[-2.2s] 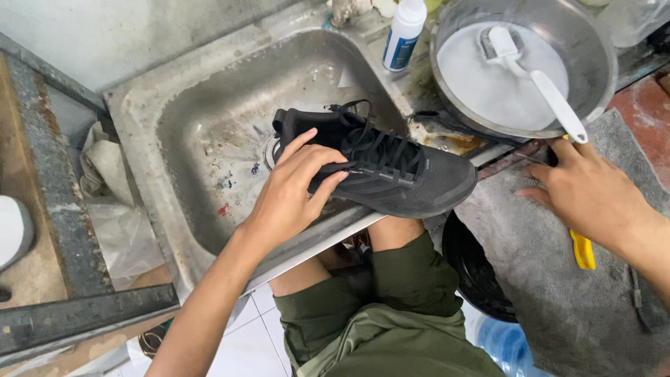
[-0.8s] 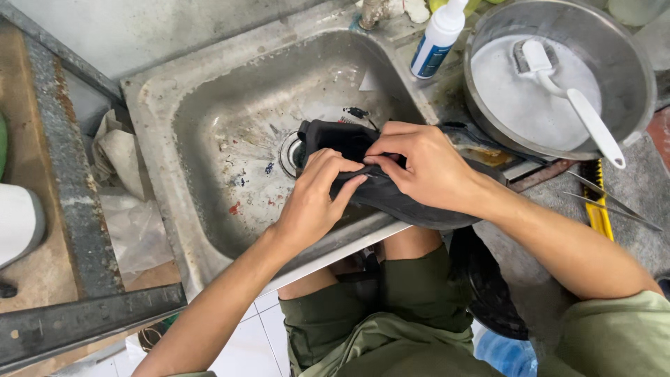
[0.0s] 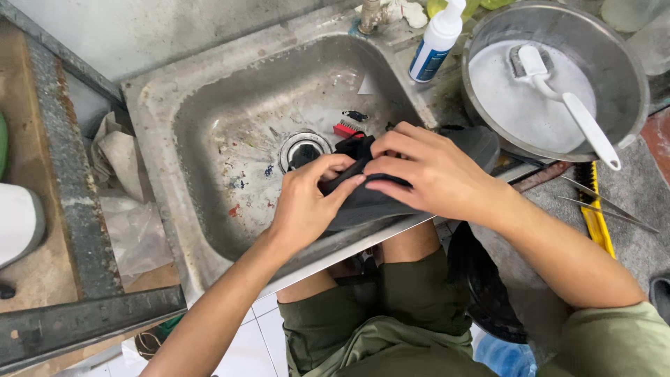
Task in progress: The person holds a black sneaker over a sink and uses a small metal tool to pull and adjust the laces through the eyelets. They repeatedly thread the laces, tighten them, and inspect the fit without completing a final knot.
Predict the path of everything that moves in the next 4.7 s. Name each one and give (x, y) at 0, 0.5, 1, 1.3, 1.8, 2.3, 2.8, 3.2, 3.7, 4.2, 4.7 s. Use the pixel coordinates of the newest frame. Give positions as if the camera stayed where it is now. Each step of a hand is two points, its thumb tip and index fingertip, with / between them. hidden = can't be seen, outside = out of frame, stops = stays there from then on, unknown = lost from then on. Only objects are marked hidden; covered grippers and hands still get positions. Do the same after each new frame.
left hand: (359, 178)/(353, 165) (346, 169)/(359, 164) (350, 180)/(361, 158) (352, 166)/(362, 157) (362, 174)/(366, 167) (362, 176)/(365, 169) (360, 180)/(360, 172) (359, 177)/(359, 169) (361, 180)/(363, 175) (358, 181)/(363, 175) (352, 177)/(354, 169)
right hand: (371, 175)/(373, 173) (375, 179)/(382, 183) (371, 184)/(373, 186) (382, 170)/(378, 170) (377, 164)/(373, 164) (376, 167)/(370, 166) (373, 166)/(371, 157) (369, 167)/(365, 168) (369, 169)/(366, 176) (368, 170)/(367, 176) (373, 166)/(363, 164)

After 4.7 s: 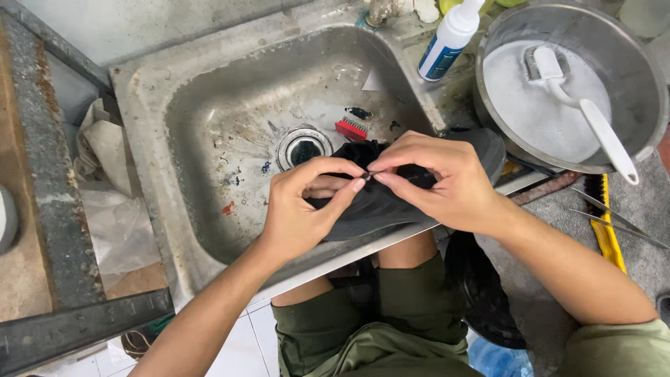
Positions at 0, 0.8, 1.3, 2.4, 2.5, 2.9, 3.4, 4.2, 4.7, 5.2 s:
black sneaker: (396, 184) (405, 186) (399, 183) (396, 182) (396, 182) (396, 182) (398, 184) (413, 189) (394, 206) (401, 208)
left hand: (356, 182)/(359, 174) (372, 188)/(383, 180) (371, 198)/(370, 181) (370, 197)/(377, 188) (371, 197)/(379, 188) (370, 201)/(380, 192) (369, 200)/(379, 195) (367, 199)/(373, 162) (361, 198)/(375, 188) (353, 169)/(367, 167)
right hand: (380, 171)/(370, 170) (386, 200)/(390, 194) (381, 202)/(382, 195) (392, 179)/(394, 200) (391, 177)/(393, 198) (388, 176)/(393, 198) (384, 177)/(395, 200) (382, 175)/(373, 167) (380, 206)/(381, 193) (384, 206)/(381, 178)

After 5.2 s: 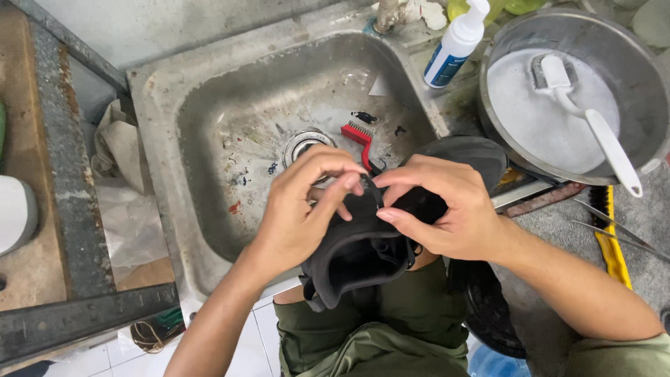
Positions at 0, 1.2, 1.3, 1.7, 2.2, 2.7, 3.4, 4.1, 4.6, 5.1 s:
black sneaker: (396, 215) (402, 203) (401, 201) (400, 201) (401, 202) (326, 202) (323, 201) (401, 207) stops
metal tweezers: (621, 231) (621, 231) (621, 231) (621, 231) (621, 231) hidden hidden (447, 158) (452, 160) (446, 161)
left hand: (350, 176)/(364, 174) (383, 112)/(380, 93) (372, 109)/(363, 96) (394, 133)/(396, 112) (372, 130)/(377, 121) (272, 157)/(276, 149) (265, 153)/(273, 148) (377, 149)/(380, 146) (383, 151)/(385, 149) (380, 151)/(379, 145)
right hand: (380, 212)/(377, 185) (394, 128)/(401, 126) (395, 125)/(403, 123) (393, 135)/(403, 140) (385, 142)/(395, 143) (453, 181)/(471, 171) (458, 179)/(419, 164) (422, 161)/(407, 151) (430, 159)/(415, 156) (425, 155)/(410, 156)

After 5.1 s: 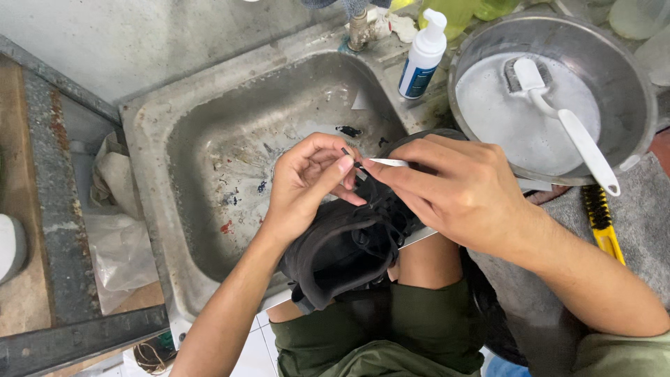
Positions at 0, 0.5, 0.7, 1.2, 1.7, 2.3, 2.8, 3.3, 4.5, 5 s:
left hand: (349, 164)/(348, 158) (345, 161)/(348, 158) (345, 160)/(350, 159) (345, 161)/(346, 157) (345, 161)/(346, 153) (338, 154)/(344, 144) (340, 160)/(332, 143) (341, 161)/(331, 147) (345, 162)/(337, 152) (345, 162)/(339, 152)
right hand: (388, 166)/(372, 167) (381, 164)/(368, 166) (379, 166)/(366, 167) (379, 167)/(363, 164) (370, 169)/(365, 167) (373, 161)/(363, 153) (374, 160)/(364, 152) (374, 159)/(365, 150) (376, 162)/(363, 157) (383, 163)/(364, 162)

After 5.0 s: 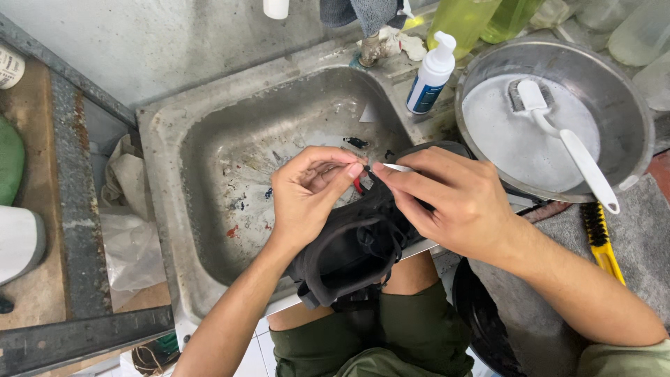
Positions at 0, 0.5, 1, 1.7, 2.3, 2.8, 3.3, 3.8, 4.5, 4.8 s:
left hand: (358, 171)/(353, 161) (360, 175)/(355, 167) (359, 174)/(355, 164) (368, 180)/(366, 169) (370, 181)/(368, 168) (359, 167)/(361, 158) (364, 174)/(359, 162) (365, 174)/(359, 164) (368, 173)/(361, 176) (367, 176)/(359, 179)
right hand: (395, 173)/(378, 172) (389, 173)/(381, 170) (390, 180)/(377, 167) (381, 182)/(383, 177) (380, 180)/(380, 169) (396, 170)/(384, 163) (395, 173)/(384, 164) (401, 168)/(390, 158) (400, 169)/(390, 164) (399, 172)/(389, 168)

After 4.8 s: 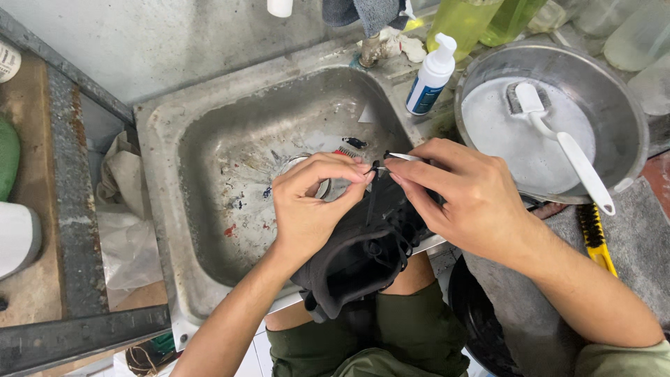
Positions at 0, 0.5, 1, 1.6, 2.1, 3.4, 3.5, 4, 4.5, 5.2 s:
metal tweezers: (425, 169) (421, 172) (417, 176) (425, 176) (424, 175) (420, 187) (418, 186) (411, 183) (411, 184) (476, 128)
left hand: (368, 175)/(361, 178) (372, 180)/(361, 188) (372, 183)/(365, 193) (373, 185)/(372, 191) (360, 173)/(356, 167) (361, 180)/(355, 182) (363, 181)/(355, 182) (368, 192)/(358, 190) (369, 196)/(359, 183) (361, 179)/(353, 171)
right hand: (401, 171)/(391, 167) (397, 171)/(389, 167) (396, 177)/(385, 168) (406, 178)/(398, 178) (398, 177)/(387, 171) (387, 188)/(392, 190) (378, 201)/(388, 184) (388, 194)/(380, 193) (389, 198)/(379, 188) (471, 141)/(455, 122)

